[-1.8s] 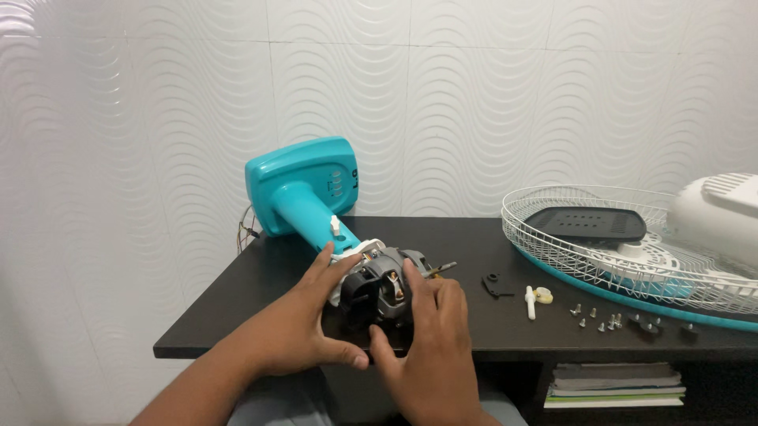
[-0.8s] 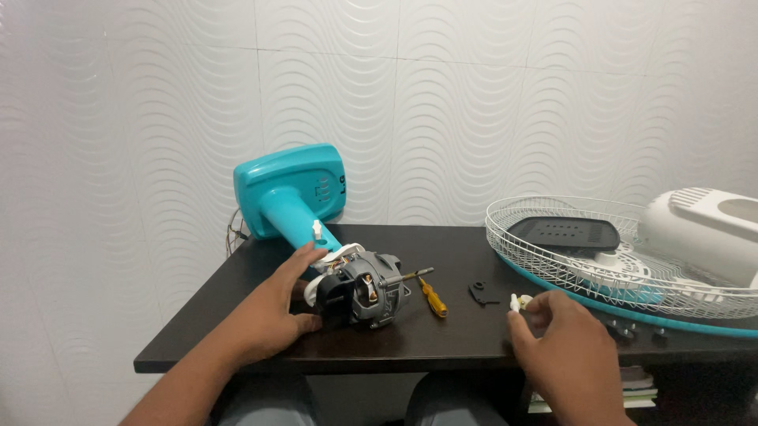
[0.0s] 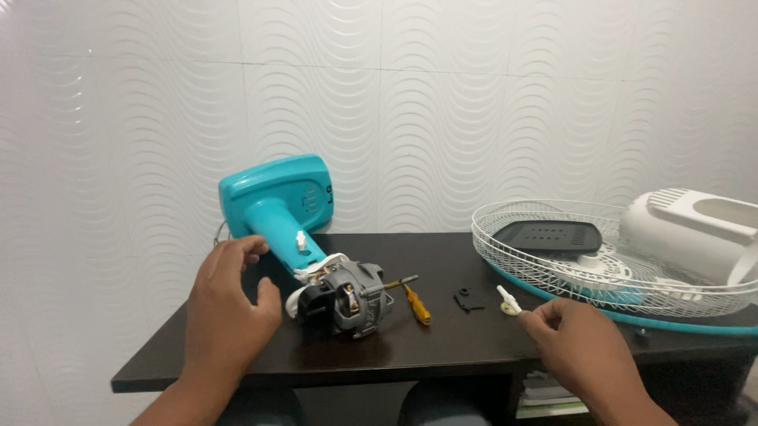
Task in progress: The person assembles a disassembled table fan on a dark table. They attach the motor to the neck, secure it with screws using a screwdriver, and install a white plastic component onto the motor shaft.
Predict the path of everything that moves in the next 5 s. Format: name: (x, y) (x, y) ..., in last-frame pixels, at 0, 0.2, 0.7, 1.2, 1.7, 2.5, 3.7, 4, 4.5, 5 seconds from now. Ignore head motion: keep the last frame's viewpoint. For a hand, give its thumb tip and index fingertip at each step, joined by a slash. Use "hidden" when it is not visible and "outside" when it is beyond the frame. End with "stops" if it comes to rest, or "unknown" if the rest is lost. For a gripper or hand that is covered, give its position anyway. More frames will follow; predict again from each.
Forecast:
white plastic shaft: (510, 301) (536, 295) (572, 305) (567, 301) (529, 289) (448, 303) (444, 254) (440, 258) (463, 245) (471, 275)
small cream plastic gear: (507, 309) (507, 309) (515, 302) (516, 298) (481, 296) (436, 304) (405, 245) (410, 246) (427, 271) (422, 286)
left hand: (265, 279)/(266, 239) (418, 274)/(425, 234) (515, 311)/(503, 249) (519, 303)/(512, 245) (479, 307)/(494, 239) (433, 316)/(449, 243) (398, 239)/(403, 243) (398, 241)/(402, 246) (428, 274)/(378, 233) (427, 295)/(396, 224)
right hand: (522, 315)/(536, 338) (547, 312)/(556, 339) (571, 316)/(592, 328) (565, 312)/(585, 322) (531, 287)/(540, 287) (451, 299)/(458, 293) (468, 272)/(475, 272) (460, 270)/(469, 269) (492, 223)/(487, 232) (473, 278)/(457, 268)

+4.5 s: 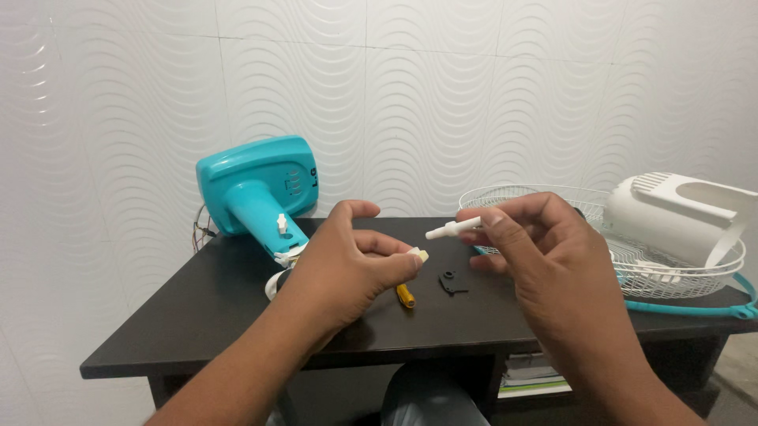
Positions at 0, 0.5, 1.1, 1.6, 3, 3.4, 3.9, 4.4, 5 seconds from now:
white plastic shaft: (456, 227) (464, 258) (441, 261) (427, 264) (412, 307) (384, 294) (364, 281) (329, 287) (327, 291)
small cream plastic gear: (418, 256) (413, 270) (417, 283) (419, 288) (418, 304) (388, 292) (369, 283) (330, 290) (328, 294)
left hand: (419, 259)/(368, 218) (418, 280)/(387, 208) (421, 296)/(413, 219) (422, 305)/(418, 215) (430, 315)/(392, 221) (393, 299)/(361, 217) (321, 305)/(268, 256) (316, 291)/(290, 275) (296, 274)/(287, 263)
right hand: (486, 205)/(480, 216) (465, 263)/(449, 253) (432, 279)/(428, 259) (420, 273)/(429, 253) (445, 294)/(439, 310) (421, 292)/(406, 302) (383, 285)/(384, 283) (339, 319)/(337, 276) (341, 326)/(336, 284)

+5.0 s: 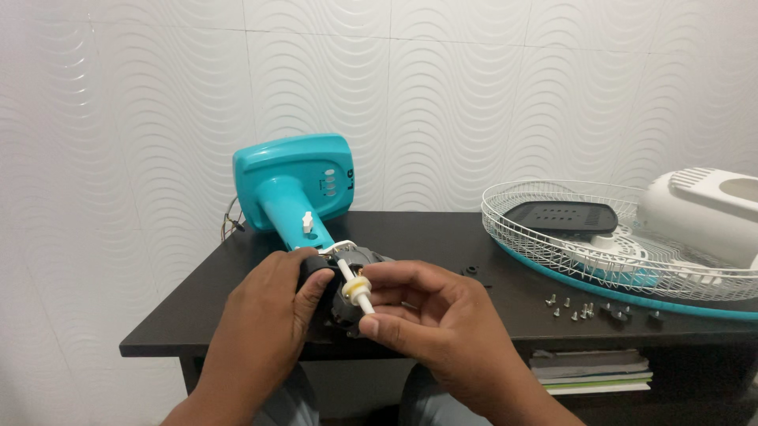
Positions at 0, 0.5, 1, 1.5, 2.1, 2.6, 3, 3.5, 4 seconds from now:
teal fan stand with attached motor: (306, 232) (310, 226) (325, 222) (325, 219) (314, 219) (314, 220) (313, 218) (312, 216) (309, 222)
white plastic shaft: (355, 286) (395, 265) (416, 251) (399, 243) (375, 227) (375, 230) (371, 223) (360, 225) (357, 255)
small cream plastic gear: (356, 289) (389, 269) (397, 253) (369, 245) (348, 229) (349, 231) (345, 221) (344, 223) hidden
left hand: (324, 268)/(315, 258) (351, 228)/(339, 240) (387, 198)/(358, 233) (292, 168)/(336, 215) (284, 142)/(320, 193) (282, 151)/(321, 197) (283, 154)/(327, 195) (280, 157)/(316, 190) (302, 211)/(307, 204)
right hand: (370, 321)/(363, 280) (403, 303)/(396, 260) (416, 280)/(411, 252) (378, 274)/(375, 241) (352, 263)/(356, 233) (356, 262)/(359, 236) (355, 255)/(364, 225) (354, 235)/(362, 212) (354, 277)/(343, 246)

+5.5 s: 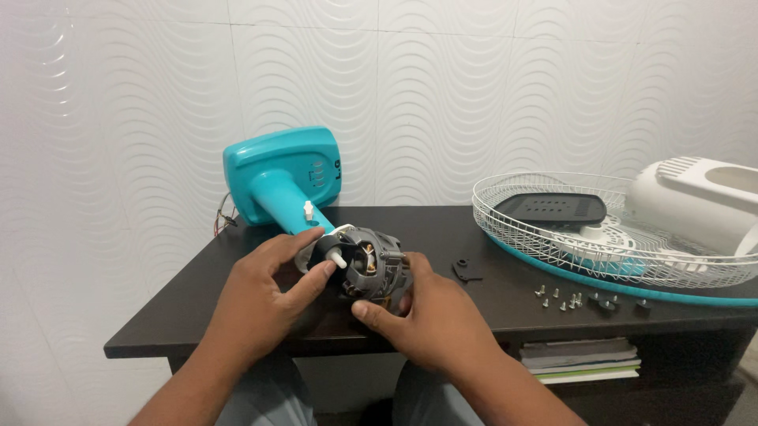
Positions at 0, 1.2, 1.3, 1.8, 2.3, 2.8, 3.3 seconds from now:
yellow screwdriver: hidden (440, 274) (451, 265) (493, 262) (506, 271) stops
left hand: (328, 268)/(322, 233) (333, 289)/(320, 239) (337, 286)/(319, 239) (341, 289)/(322, 235) (338, 291)/(322, 234) (337, 294)/(316, 236) (331, 291)/(315, 230)
right hand: (358, 311)/(406, 273) (442, 294)/(455, 290) (452, 286)/(468, 281) (496, 271)/(511, 272) (507, 290)/(524, 286) (485, 303)/(491, 302) (550, 267)/(549, 257)

